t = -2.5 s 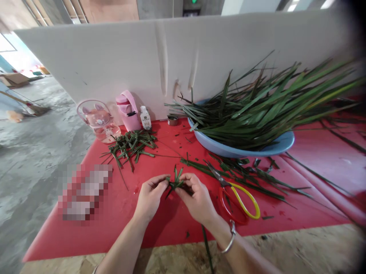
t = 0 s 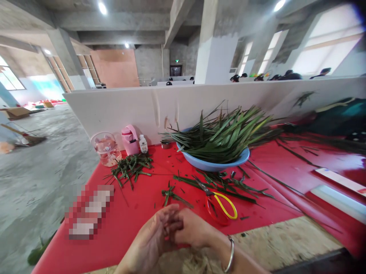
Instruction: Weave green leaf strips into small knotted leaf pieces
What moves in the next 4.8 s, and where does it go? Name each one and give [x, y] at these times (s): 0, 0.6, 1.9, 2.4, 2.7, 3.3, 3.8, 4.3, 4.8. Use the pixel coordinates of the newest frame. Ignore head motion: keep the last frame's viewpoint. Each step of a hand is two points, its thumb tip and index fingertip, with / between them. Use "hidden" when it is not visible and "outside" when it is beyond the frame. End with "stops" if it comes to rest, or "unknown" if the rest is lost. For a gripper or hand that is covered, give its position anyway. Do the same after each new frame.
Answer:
knotted green leaf piece: [169, 194] [166, 194] [164, 185] [163, 186] [158, 184] [159, 182] [158, 183] [158, 185] [162, 185]
left hand: [155, 211]/[173, 206] [170, 212]/[170, 206] [166, 188]/[165, 188] [167, 189]/[166, 188] [159, 184]/[158, 185] [160, 185]/[162, 185] [164, 187]/[164, 186] [159, 185]/[161, 192] [163, 188]/[164, 193]
right hand: [172, 237]/[164, 223] [172, 203]/[174, 206] [175, 179]/[172, 175] [166, 178]/[166, 180] [166, 191]/[168, 194] [165, 200]/[168, 202] [165, 199]/[166, 201] [164, 190]/[163, 190] [165, 191]/[164, 196]

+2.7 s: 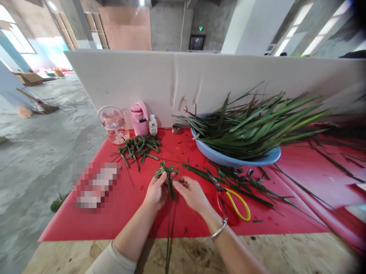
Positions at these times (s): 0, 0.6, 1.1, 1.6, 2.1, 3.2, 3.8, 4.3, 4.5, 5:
knotted green leaf piece: [168, 173] [169, 171] [168, 172] [168, 174] [172, 174] [174, 176] [175, 177] [173, 174] [168, 174] [167, 173]
left hand: [167, 172]/[166, 173] [168, 173]/[170, 173] [174, 176]/[172, 174] [168, 173]/[169, 180] [172, 177]/[172, 181] [173, 177]/[176, 175] [177, 180]/[178, 176] [178, 181]/[176, 175] [174, 178]/[174, 174] [151, 180]/[150, 178]
right hand: [175, 180]/[176, 183] [173, 188]/[175, 191] [172, 188]/[173, 190] [173, 179]/[172, 179] [174, 179]/[172, 184] [183, 176]/[182, 181] [180, 177]/[181, 181] [196, 170]/[189, 171] [178, 180]/[178, 185] [184, 176]/[184, 182]

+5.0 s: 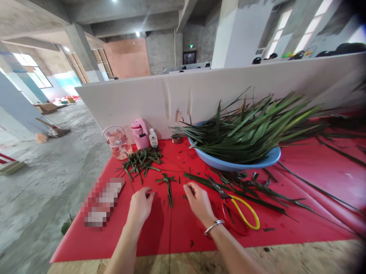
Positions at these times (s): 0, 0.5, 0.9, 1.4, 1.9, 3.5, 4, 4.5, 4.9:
knotted green leaf piece: [168, 184] [166, 184] [163, 176] [162, 184] [163, 181] [147, 191] [156, 200] [157, 184] [172, 183]
scissors with red and yellow handles: [234, 206] [234, 206] [234, 206] [234, 206] [234, 206] [182, 244] [187, 233] [192, 223] [239, 207]
left hand: [153, 193]/[153, 191] [170, 190]/[170, 191] [168, 183]/[167, 186] [166, 183]/[168, 184] [169, 185]/[170, 185] [163, 183]/[166, 182] [173, 192]/[174, 189] [169, 186]/[170, 185] [174, 191]/[176, 188]
right hand: [184, 186]/[185, 193] [176, 203]/[173, 205] [175, 198]/[174, 199] [172, 199]/[176, 194] [176, 194]/[177, 201] [172, 239]/[175, 231] unknown

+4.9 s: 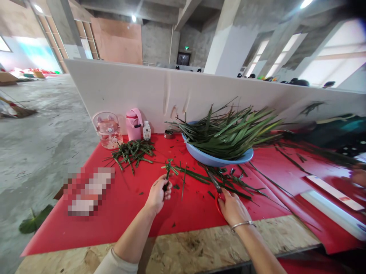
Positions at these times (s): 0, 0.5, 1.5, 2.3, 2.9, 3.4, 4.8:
knotted green leaf piece: [168, 172] [169, 174] [173, 181] [139, 165] [142, 166] stops
scissors with red and yellow handles: [221, 195] [228, 199] [228, 199] [228, 199] [222, 192] [203, 209] [187, 174]
left hand: [169, 180]/[171, 177] [166, 175]/[172, 180] [172, 183]/[174, 180] [138, 172]/[143, 168] [166, 187]/[170, 180] [152, 180]/[143, 167] [162, 183]/[159, 171]
right hand: [222, 198]/[221, 188] [172, 179]/[170, 179] [184, 178]/[184, 176] [185, 180]/[183, 178] [219, 194]/[221, 186] [212, 214]/[201, 208] [187, 177]/[184, 178]

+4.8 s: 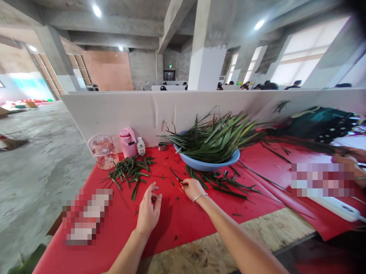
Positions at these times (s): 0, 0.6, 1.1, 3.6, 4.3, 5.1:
scissors with red and yellow handles: [182, 183] [235, 200] [162, 170] [238, 195] stops
left hand: [159, 195]/[155, 184] [160, 195]/[157, 186] [161, 197]/[162, 190] [165, 200]/[163, 187] [165, 202]/[164, 189] [169, 203]/[171, 195]
right hand: [183, 186]/[181, 188] [240, 206]/[232, 202] [165, 171]/[163, 171] [200, 166]/[194, 156] [209, 160]/[210, 162] [208, 160]/[210, 158]

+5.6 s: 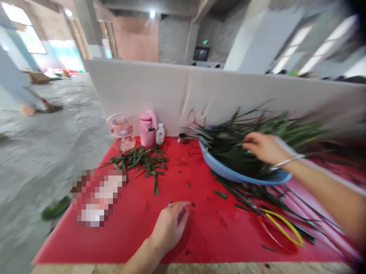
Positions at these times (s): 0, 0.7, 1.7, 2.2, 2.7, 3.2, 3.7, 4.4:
long flat green leaf: hidden [209, 178] [194, 188] [212, 198] [217, 201] [204, 194] [196, 199] [190, 196]
left hand: [184, 214]/[189, 206] [196, 196]/[195, 192] [189, 196]/[187, 193] [183, 187]/[186, 183] [182, 170]/[183, 168] [195, 200]/[193, 198] [197, 207]/[200, 208] [191, 203]/[192, 205]
right hand: [241, 151]/[240, 150] [213, 186]/[206, 186] [198, 199]/[205, 206] [215, 212]/[222, 219] [219, 210]/[220, 216] [211, 214]/[213, 220] [200, 210]/[201, 215] [198, 207]/[195, 211]

